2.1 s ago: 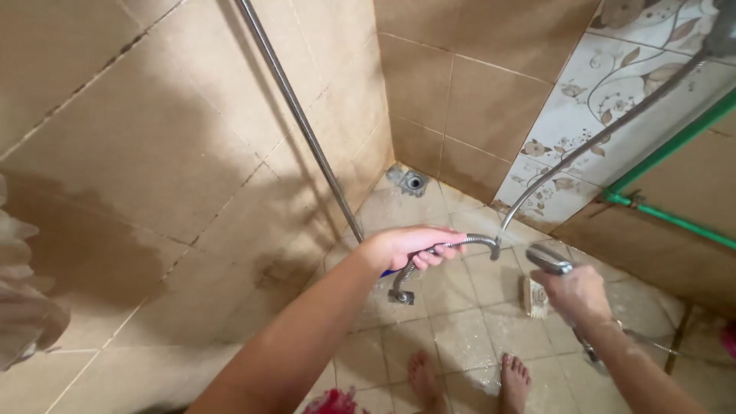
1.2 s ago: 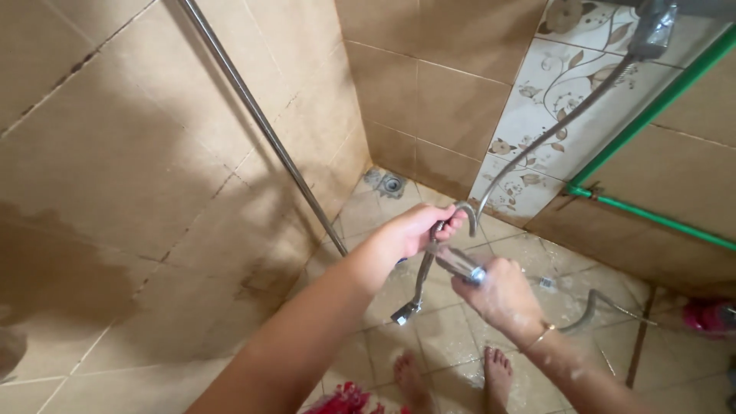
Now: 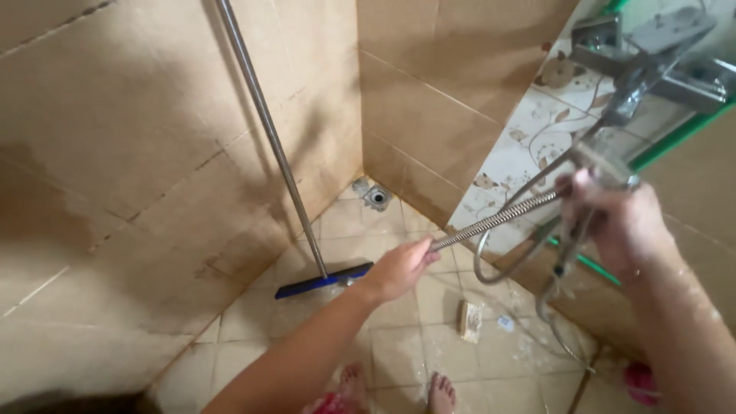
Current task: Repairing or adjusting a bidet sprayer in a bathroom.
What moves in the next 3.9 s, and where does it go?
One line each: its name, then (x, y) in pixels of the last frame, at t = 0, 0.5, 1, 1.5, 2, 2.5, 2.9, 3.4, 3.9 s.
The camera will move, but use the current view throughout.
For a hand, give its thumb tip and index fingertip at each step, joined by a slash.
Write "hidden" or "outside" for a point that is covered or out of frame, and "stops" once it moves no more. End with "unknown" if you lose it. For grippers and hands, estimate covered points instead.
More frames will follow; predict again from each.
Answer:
chrome bidet sprayer: (604, 170) (488, 223) (494, 222) (523, 217) (483, 194) (428, 244) (482, 210) (500, 239) (502, 252)
square chrome shower head with hose: (348, 281) (333, 246) (334, 234) (352, 213) (425, 168) (409, 196) (483, 164) (515, 167) (472, 165)
left hand: (435, 255)/(434, 246) (461, 218)/(459, 209) (463, 199)/(473, 195) (475, 213)/(470, 216) (465, 296)/(462, 282) (403, 335)/(401, 318) (417, 282)/(424, 246) (448, 213)/(462, 217) (478, 200)/(486, 194)
right hand: (576, 183)/(569, 164) (480, 239)/(492, 244) (485, 238)/(498, 247) (503, 233)/(516, 240) (476, 207)/(460, 207) (445, 273)/(417, 269) (487, 245)/(462, 212) (468, 251)/(471, 233) (491, 268)/(491, 251)

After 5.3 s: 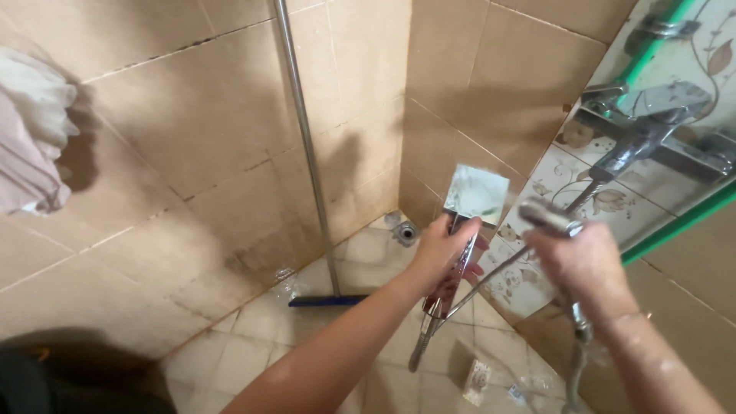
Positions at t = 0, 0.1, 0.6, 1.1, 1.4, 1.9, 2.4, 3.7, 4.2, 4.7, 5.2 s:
chrome bidet sprayer: (550, 220) (533, 220) (474, 235) (531, 246) (501, 243) (551, 215) (522, 200) (514, 251) (515, 221) (493, 221) (450, 251)
square chrome shower head with hose: (467, 219) (466, 216) (456, 209) (457, 219) (450, 220) (478, 201) (497, 179) (520, 218) (476, 227) (448, 232) (480, 198)
left hand: (477, 219)/(475, 229) (473, 213)/(474, 236) (459, 200)/(449, 183) (453, 206)/(468, 188) (445, 251)/(475, 191) (488, 201)/(484, 184) (496, 160)/(483, 168) (514, 193)/(510, 191) (475, 208)/(473, 220) (435, 238)/(443, 246) (448, 229)/(453, 232)
right hand: (522, 242)/(529, 242) (518, 233)/(521, 223) (454, 247)/(473, 253) (507, 260)/(516, 277) (465, 252)/(480, 259) (530, 224)/(536, 233) (523, 216)/(537, 220) (514, 267)/(519, 262) (490, 221)/(519, 229) (469, 219)/(482, 227) (436, 255)/(451, 245)

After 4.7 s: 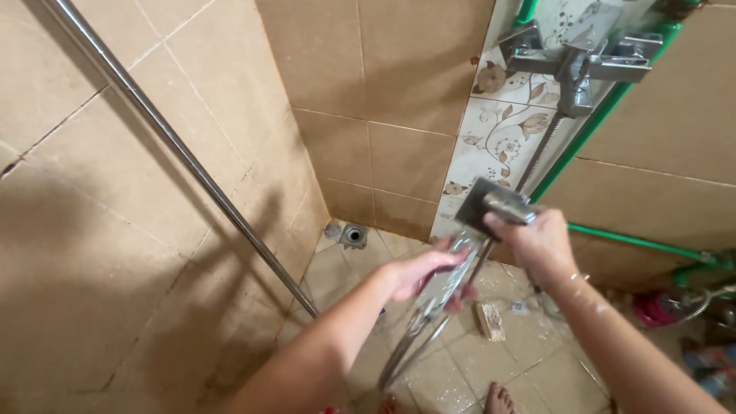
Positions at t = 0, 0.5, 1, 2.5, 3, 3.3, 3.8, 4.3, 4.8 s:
chrome bidet sprayer: (509, 208) (479, 254) (490, 252) (483, 225) (465, 236) (543, 175) (556, 257) (530, 223) (550, 219)
square chrome shower head with hose: (468, 238) (470, 189) (489, 179) (444, 169) (414, 171) (459, 196) (455, 226) (464, 218) (498, 240)
left hand: (465, 252)/(466, 251) (459, 234)/(460, 232) (477, 217)/(489, 227) (456, 237)/(450, 228) (378, 250)/(386, 220) (373, 236)/(378, 199) (385, 219)/(399, 201) (400, 240)/(417, 235) (473, 304)/(459, 272)
right hand: (490, 218)/(497, 217) (471, 266)/(474, 248) (489, 270)/(484, 248) (488, 241)/(502, 229) (464, 244)/(475, 237) (517, 195)/(530, 195) (537, 266)/(553, 274) (522, 230)/(507, 230) (551, 227)/(534, 224)

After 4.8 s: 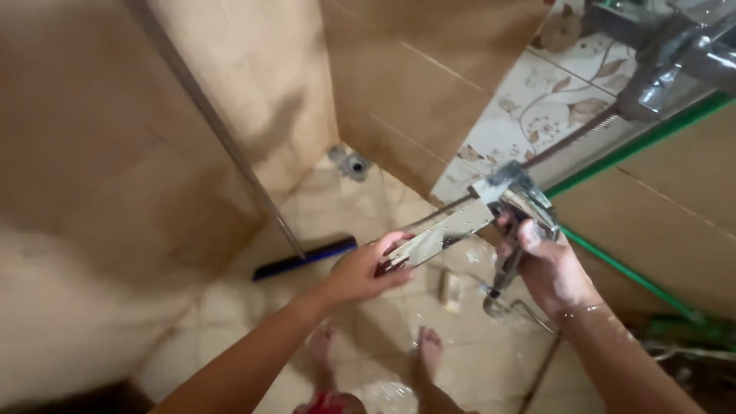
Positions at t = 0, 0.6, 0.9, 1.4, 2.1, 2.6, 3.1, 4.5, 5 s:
chrome bidet sprayer: (531, 214) (577, 170) (561, 146) (497, 151) (442, 162) (536, 157) (580, 136) (462, 133) (407, 159)
square chrome shower head with hose: (466, 219) (485, 189) (480, 156) (471, 123) (470, 124) (501, 121) (523, 112) (380, 124) (316, 133)
left hand: (412, 277)/(412, 239) (500, 204)/(489, 187) (498, 181)/(455, 134) (477, 115)/(467, 157) (447, 89)/(440, 140) (473, 93)/(468, 126) (509, 81)/(507, 81) (393, 104)/(394, 120) (287, 100)/(303, 115)
right hand: (528, 223)/(513, 213) (544, 188)/(558, 191) (535, 174)/(531, 170) (489, 164)/(497, 162) (430, 173)/(451, 172) (512, 161)/(526, 164) (558, 152)/(567, 156) (449, 155)/(449, 150) (387, 166)/(402, 170)

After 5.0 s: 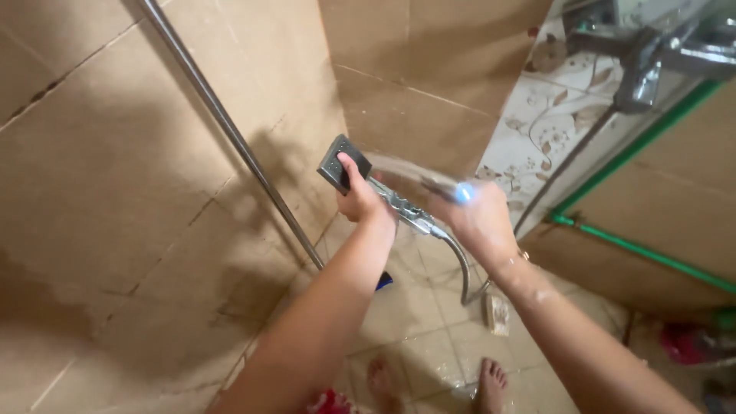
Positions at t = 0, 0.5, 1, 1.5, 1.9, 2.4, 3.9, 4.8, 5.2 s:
chrome bidet sprayer: (449, 190) (503, 223) (485, 191) (529, 228) (567, 224) (567, 257) (665, 353) outside outside
square chrome shower head with hose: (362, 178) (390, 181) (414, 184) (406, 174) (402, 151) (387, 187) (574, 145) outside outside
left hand: (339, 154)/(349, 164) (356, 162)/(393, 164) (388, 171)/(422, 173) (377, 161)/(419, 166) (441, 148)/(436, 138) (403, 205)/(432, 194) (603, 255)/(569, 263) outside outside
right hand: (433, 198)/(445, 200) (494, 234)/(510, 243) (480, 200)/(497, 212) (515, 238)/(533, 246) (557, 237)/(565, 232) (562, 272)/(571, 275) (646, 372)/(656, 359) outside outside

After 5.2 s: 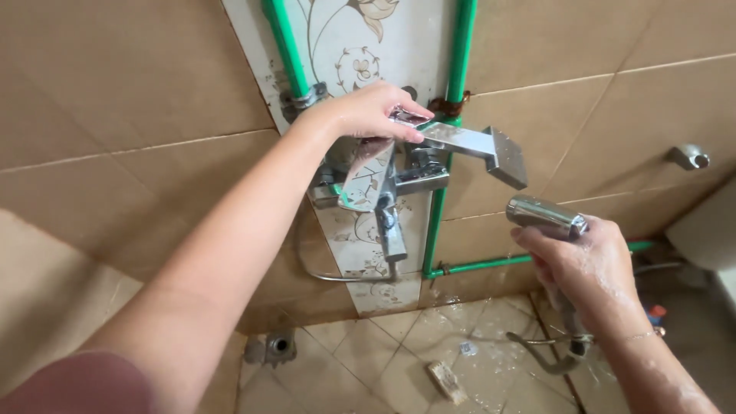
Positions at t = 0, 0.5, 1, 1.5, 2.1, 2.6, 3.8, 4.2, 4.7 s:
chrome bidet sprayer: (546, 219) (481, 168) (501, 209) (504, 236) (528, 222) (508, 211) (507, 218) (479, 297) (501, 169)
square chrome shower head with hose: (474, 144) (458, 150) (462, 138) (466, 160) stops
left hand: (417, 143)/(431, 116) (412, 125)/(426, 130) (373, 110)/(381, 116) (354, 204)/(347, 157) (371, 193)/(366, 187) (414, 181)/(417, 165) (493, 202)/(464, 148) (433, 253)/(435, 252) (307, 149)/(321, 149)
right hand: (519, 234)/(535, 258) (460, 192)/(456, 173) (481, 228)/(483, 211) (485, 259)/(483, 242) (511, 246)/(517, 255) (485, 238)/(482, 229) (484, 240)/(482, 216) (475, 316)/(479, 301) (486, 191)/(478, 173)

